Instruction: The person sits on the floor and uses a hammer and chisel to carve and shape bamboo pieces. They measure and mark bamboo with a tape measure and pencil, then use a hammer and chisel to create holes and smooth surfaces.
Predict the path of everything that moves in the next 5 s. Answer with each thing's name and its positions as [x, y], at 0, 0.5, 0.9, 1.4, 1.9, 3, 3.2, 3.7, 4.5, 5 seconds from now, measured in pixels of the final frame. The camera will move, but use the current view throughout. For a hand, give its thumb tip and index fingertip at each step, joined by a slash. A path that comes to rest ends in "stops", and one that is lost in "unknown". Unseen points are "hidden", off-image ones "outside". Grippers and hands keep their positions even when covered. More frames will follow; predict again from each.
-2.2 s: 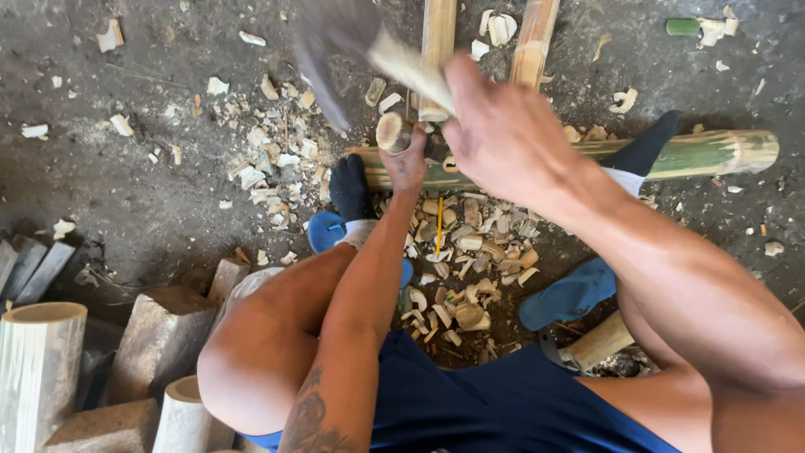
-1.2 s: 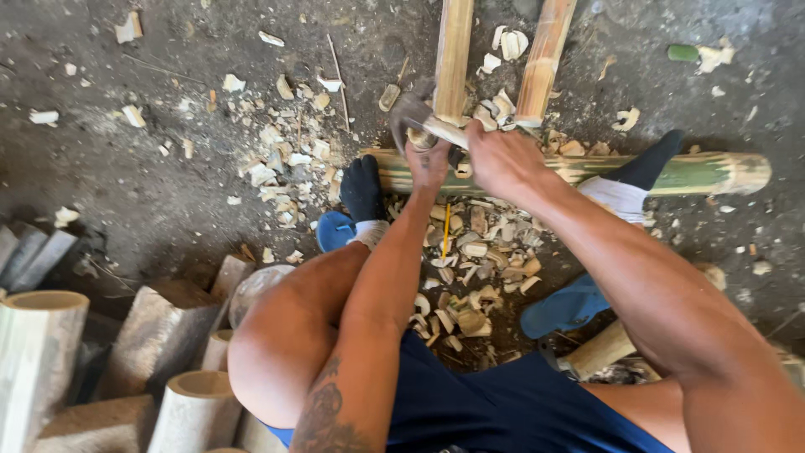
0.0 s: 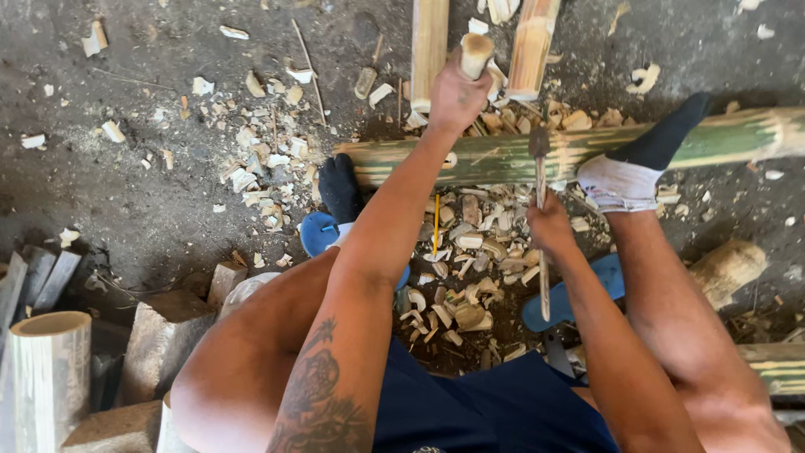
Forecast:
claw hammer with wooden handle: [541, 201] [530, 201] [532, 201] [748, 173] outside [736, 195] outside [798, 180] [527, 221] [535, 221]
wooden-handled chisel: [468, 73] [473, 101] [488, 100] [531, 127] [546, 130] [539, 136] [537, 135] [529, 140] [463, 93] [512, 124]
left hand: [484, 77]/[469, 54] [503, 93]/[481, 64] [515, 101]/[499, 70] [544, 146]/[552, 100] [558, 156]/[568, 115] [542, 163]/[548, 109] [540, 159]/[549, 114] [534, 164]/[546, 125] [487, 104]/[460, 51] [528, 146]/[530, 93]
right hand: [532, 212]/[532, 207] [523, 214]/[524, 210] [522, 214]/[523, 209] [694, 171]/[721, 159] outside [723, 206]/[714, 196] [792, 182]/[774, 183] [706, 183]/[726, 173] [518, 232]/[522, 228] [520, 232]/[525, 227]

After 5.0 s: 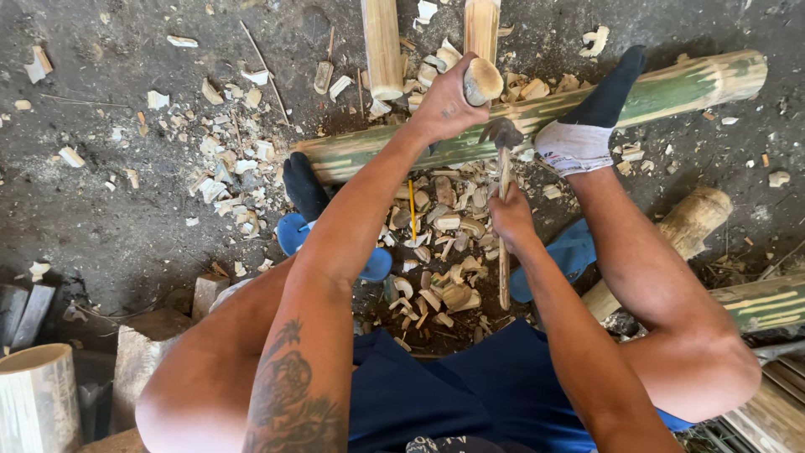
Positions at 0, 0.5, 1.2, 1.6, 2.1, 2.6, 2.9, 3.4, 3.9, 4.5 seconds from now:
claw hammer with wooden handle: [504, 189] [731, 170] [531, 178] outside [520, 189] [541, 203] [521, 211] [510, 209] [496, 200] [494, 199]
wooden-handled chisel: [468, 93] [482, 115] [488, 127] [489, 125] [477, 150] [454, 116] [380, 76] [404, 119] [329, 127] [333, 151]
left hand: [485, 113]/[481, 60] [492, 140]/[500, 74] [500, 156]/[519, 101] [494, 155]/[511, 95] [478, 180]/[492, 141] [473, 120]/[455, 83] [436, 91]/[426, 71] [418, 122]/[422, 86] [333, 110]/[323, 103] [339, 133]/[328, 131]
right hand: [492, 201]/[495, 195] [660, 166]/[680, 150] [546, 190]/[561, 177] [804, 173]/[796, 178] [517, 212]/[522, 203] [528, 221]/[532, 214] [511, 222]/[513, 217] [500, 218]/[501, 213] [486, 217]/[486, 210] [485, 216]/[485, 208]

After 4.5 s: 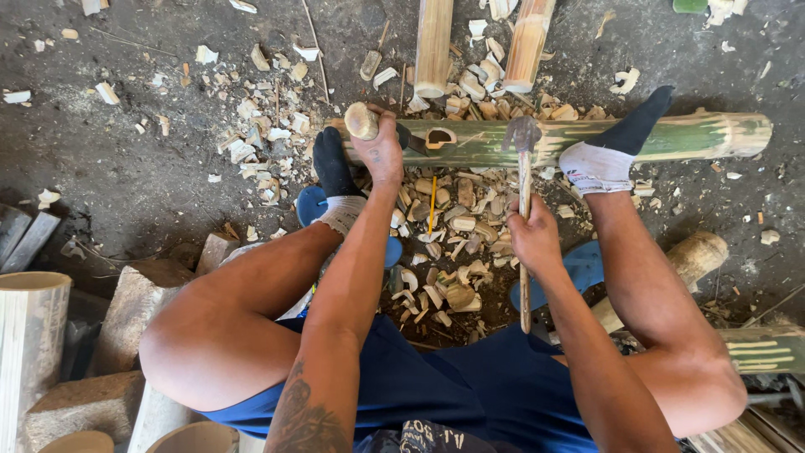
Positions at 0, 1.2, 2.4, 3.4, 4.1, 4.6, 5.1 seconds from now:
claw hammer with wooden handle: [525, 201] [381, 107] [369, 80] [538, 167] [507, 70] [500, 71] [511, 57]
wooden-handled chisel: [379, 130] [386, 134] [394, 134] [445, 68] [454, 75] [450, 73] [451, 67]
left hand: [388, 113]/[379, 109] [407, 118]/[400, 116] [418, 131]/[410, 124] [469, 59]/[462, 35] [473, 66]/[477, 39] [469, 75]/[469, 51] [466, 84]/[465, 75]
right hand: [513, 216]/[514, 209] [427, 137]/[421, 106] [417, 125]/[413, 93] [537, 178]/[539, 158] [527, 97]/[531, 76] [517, 100]/[525, 84] [518, 94]/[524, 65]

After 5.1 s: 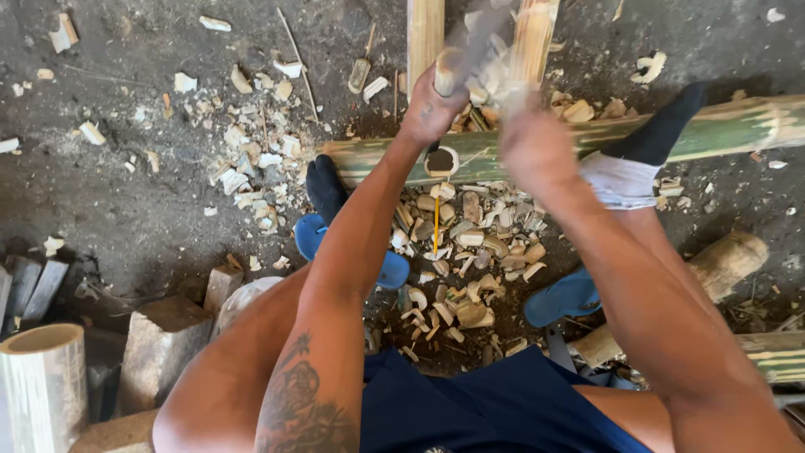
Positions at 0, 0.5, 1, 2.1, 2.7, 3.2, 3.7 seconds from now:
claw hammer with wooden handle: [506, 88] [521, 182] [519, 205] [519, 205] [519, 205] [502, 286] [515, 206]
wooden-handled chisel: [443, 93] [441, 124] [439, 127] [444, 126] [441, 161] [471, 187] [438, 123]
long green bamboo pole with carved hole: [579, 143] [579, 143] [579, 143] [570, 153] [561, 193] [557, 198] [557, 198]
yellow pencil: [436, 225] [436, 225] [435, 226] [444, 284] stops
left hand: [460, 111]/[459, 99] [459, 127]/[449, 102] [447, 140]/[431, 109] [453, 138]/[438, 109] [450, 177]/[436, 157] [483, 193]/[481, 152] [465, 128]/[443, 93]
right hand: [516, 133]/[521, 98] [512, 195]/[518, 182] [434, 241]/[437, 226] [549, 193]/[535, 121] [546, 226]/[544, 179] [486, 272]/[497, 258] [501, 223]/[506, 211]

